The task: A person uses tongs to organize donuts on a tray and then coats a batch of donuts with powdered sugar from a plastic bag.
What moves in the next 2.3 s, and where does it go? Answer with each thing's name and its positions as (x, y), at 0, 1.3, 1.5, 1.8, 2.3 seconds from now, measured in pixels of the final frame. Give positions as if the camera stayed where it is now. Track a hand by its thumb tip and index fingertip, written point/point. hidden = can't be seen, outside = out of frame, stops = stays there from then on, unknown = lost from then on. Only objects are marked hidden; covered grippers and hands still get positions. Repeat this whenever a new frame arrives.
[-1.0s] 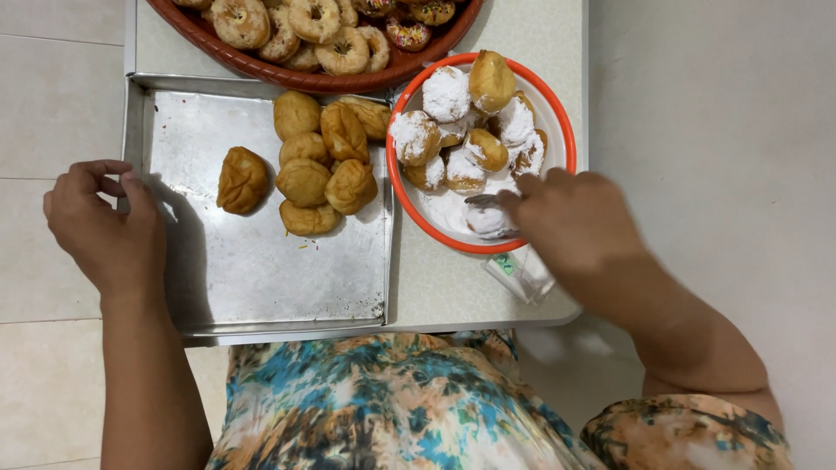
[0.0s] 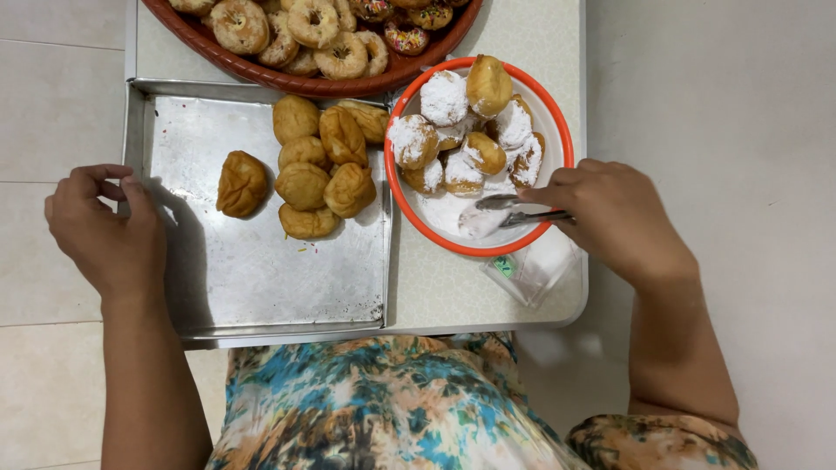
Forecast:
metal tongs: (525, 210) (582, 176) (579, 173) (543, 190) (555, 202)
left hand: (121, 186)/(128, 177) (123, 186)/(128, 179) (122, 187)/(129, 179) (120, 187)/(127, 178) (140, 188)/(145, 178)
right hand: (548, 213)/(522, 199) (598, 198)/(584, 171) (593, 186)/(581, 164) (550, 205)/(540, 175) (681, 188)/(672, 181)

